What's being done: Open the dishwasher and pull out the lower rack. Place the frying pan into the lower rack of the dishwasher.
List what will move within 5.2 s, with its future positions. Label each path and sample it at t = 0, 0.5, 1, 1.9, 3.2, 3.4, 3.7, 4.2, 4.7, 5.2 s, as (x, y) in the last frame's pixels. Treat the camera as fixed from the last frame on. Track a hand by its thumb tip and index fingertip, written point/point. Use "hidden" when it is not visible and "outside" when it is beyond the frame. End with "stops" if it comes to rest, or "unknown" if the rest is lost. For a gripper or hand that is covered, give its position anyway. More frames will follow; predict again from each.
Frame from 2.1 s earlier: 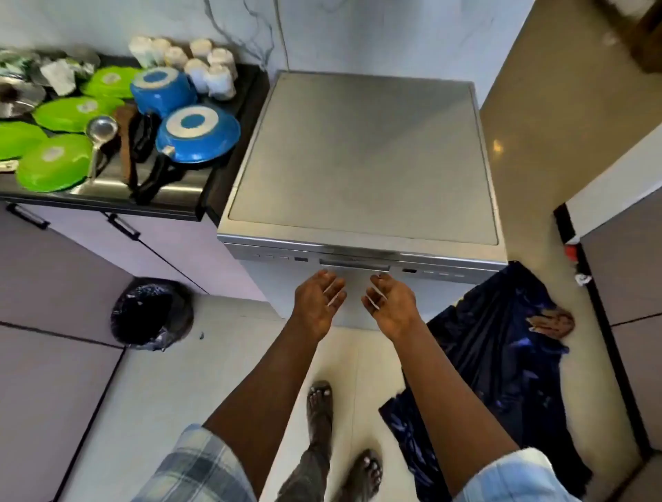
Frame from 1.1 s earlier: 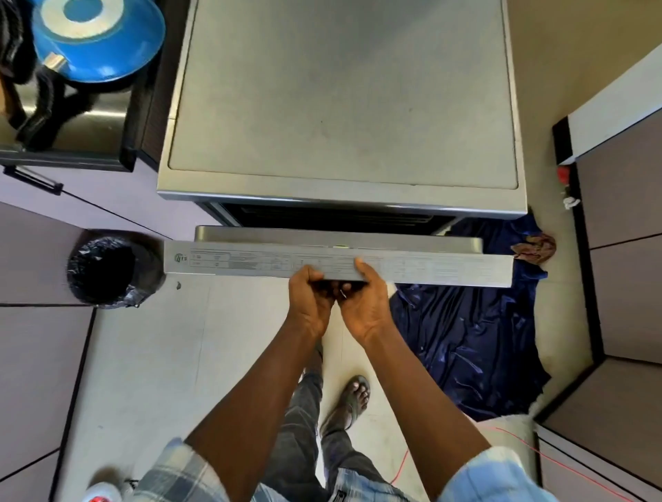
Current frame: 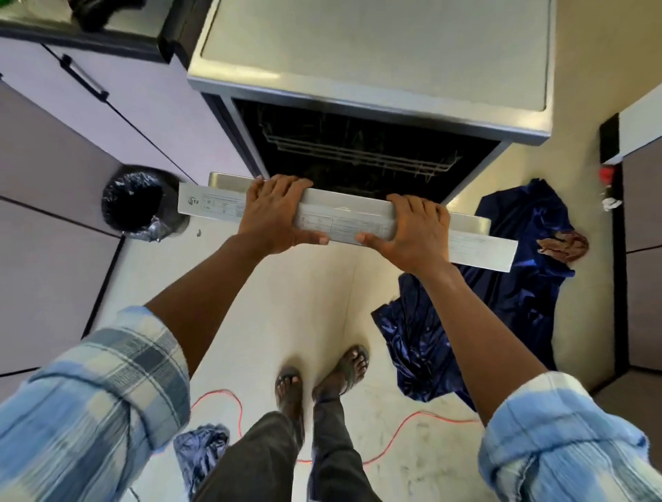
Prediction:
steel dishwasher door: (346, 219) (330, 288) (327, 308) (330, 300) stops
wire dishwasher rack: (357, 153) (357, 153) (357, 153) (357, 153) (351, 135) (346, 146) (342, 177) (328, 242) (330, 231) (330, 231)
left hand: (327, 239)/(306, 185) (307, 358)/(296, 309) (295, 391)/(299, 362) (300, 377)/(290, 345) (344, 160)/(330, 167) (332, 197)/(319, 200) (321, 245)/(310, 242) (295, 337)/(285, 331) (231, 376)/(227, 340) outside
right hand: (360, 235)/(392, 200) (332, 356)/(364, 321) (333, 396)/(345, 370) (314, 390)/(329, 365) (387, 171)/(396, 179) (378, 206)/(383, 215) (373, 252)/(378, 257) (351, 350)/(365, 347) (319, 398)/(339, 364) (119, 236)/(126, 206)

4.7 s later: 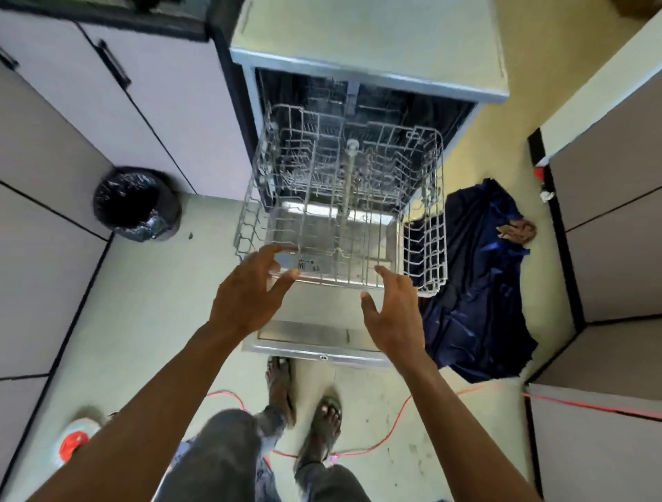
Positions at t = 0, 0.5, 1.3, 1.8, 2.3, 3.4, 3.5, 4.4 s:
wide blue frying pan: hidden outside outside outside outside (291, 81) (302, 135) (388, 253)
small blue saucepan: hidden outside outside outside outside outside (274, 24) (384, 181)
left hand: (295, 269)/(286, 244) (64, 88)/(82, 82) outside outside outside outside/(184, 6) (213, 44)/(203, 43) (353, 182)/(338, 178)
right hand: (365, 293)/(378, 266) (208, 139)/(214, 116) outside outside outside (224, 87)/(211, 108) (247, 136)/(233, 148) (352, 240)/(343, 253)

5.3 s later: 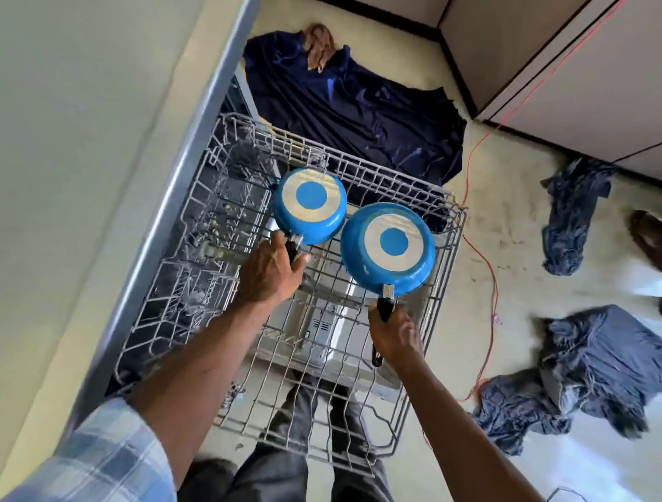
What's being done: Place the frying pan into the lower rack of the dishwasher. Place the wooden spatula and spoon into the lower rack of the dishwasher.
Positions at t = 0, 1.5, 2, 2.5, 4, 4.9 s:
wide blue frying pan: (388, 248) (375, 253) stops
wooden spatula: hidden outside outside (309, 349) (287, 269) (252, 314)
left hand: (305, 252)/(278, 235) outside outside (235, 439)/(180, 440) (251, 417)/(217, 415) outside
right hand: (373, 304)/(388, 310) outside outside (311, 382)/(311, 380) (306, 284)/(312, 273) outside

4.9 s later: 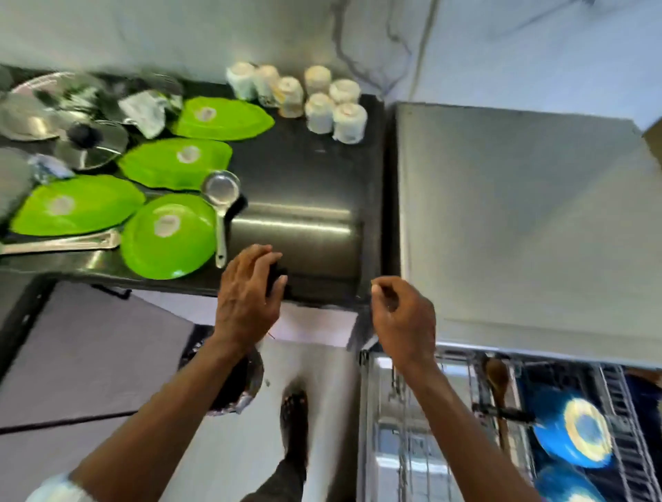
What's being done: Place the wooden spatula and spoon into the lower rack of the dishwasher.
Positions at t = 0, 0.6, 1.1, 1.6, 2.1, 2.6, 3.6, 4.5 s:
small steel strainer spoon: (220, 205) (223, 205) (328, 187) (485, 460) (475, 365) (454, 347) hidden hidden
long steel ladle: (52, 245) (52, 245) (52, 245) (52, 245) (52, 245) (52, 245) (52, 245) (22, 245)
left hand: (281, 276)/(275, 257) (299, 292)/(280, 248) (300, 288)/(283, 246) (407, 319)/(393, 260) (402, 315)/(384, 269) (401, 313)/(379, 278) (97, 312)/(54, 288) (43, 332)/(12, 283)
right hand: (376, 288)/(373, 285) (202, 213)/(235, 212) (321, 189)/(315, 204) (484, 489)/(471, 499) (466, 391)/(467, 377) (455, 387)/(461, 377) (212, 277)/(200, 273) (34, 256)/(30, 233)

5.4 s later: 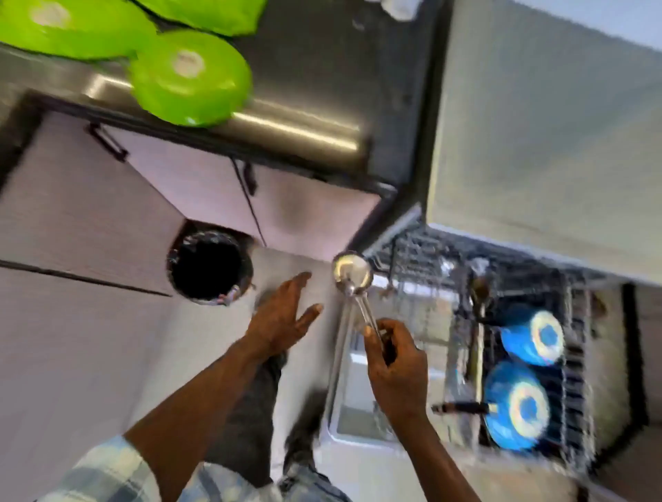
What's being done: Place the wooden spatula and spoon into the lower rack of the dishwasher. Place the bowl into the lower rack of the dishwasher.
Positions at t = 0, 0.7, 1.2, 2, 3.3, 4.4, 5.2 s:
long steel ladle: (365, 308) (461, 399) (449, 374) (448, 350) (461, 444) hidden hidden
left hand: (321, 305)/(307, 277) (396, 375)/(388, 358) (395, 373)/(385, 351) (394, 373)/(381, 348) (153, 345)/(149, 317) outside outside
right hand: (370, 330)/(372, 334) (448, 400)/(450, 390) (435, 371)/(440, 367) (449, 355)/(454, 345) (307, 355)/(303, 347) outside outside

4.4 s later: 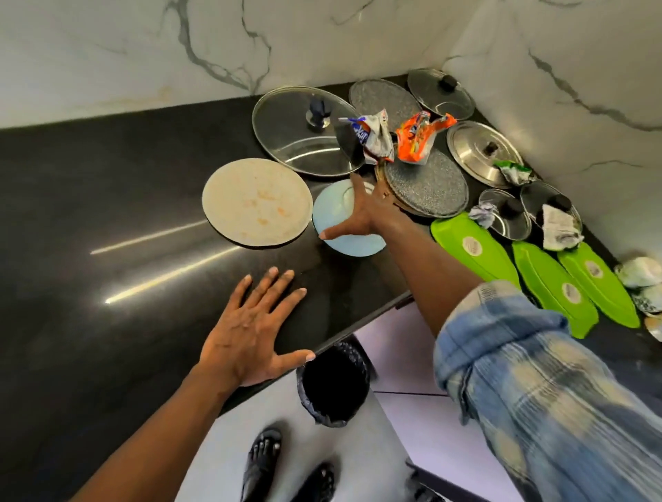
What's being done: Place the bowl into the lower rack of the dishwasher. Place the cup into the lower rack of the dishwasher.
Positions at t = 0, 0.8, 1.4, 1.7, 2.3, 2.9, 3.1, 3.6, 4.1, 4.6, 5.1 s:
light blue bowl: (350, 217) (489, 409) outside outside outside outside outside outside outside outside hidden
left hand: (312, 350)/(300, 286) (341, 385)/(345, 340) outside outside outside outside outside outside/(559, 483) (501, 336)/(485, 310) (513, 335)/(499, 304) (510, 334)/(498, 300)
right hand: (320, 237)/(354, 175) (438, 410)/(512, 359) outside outside outside outside outside outside (579, 393)/(582, 383) (646, 341)/outside outside

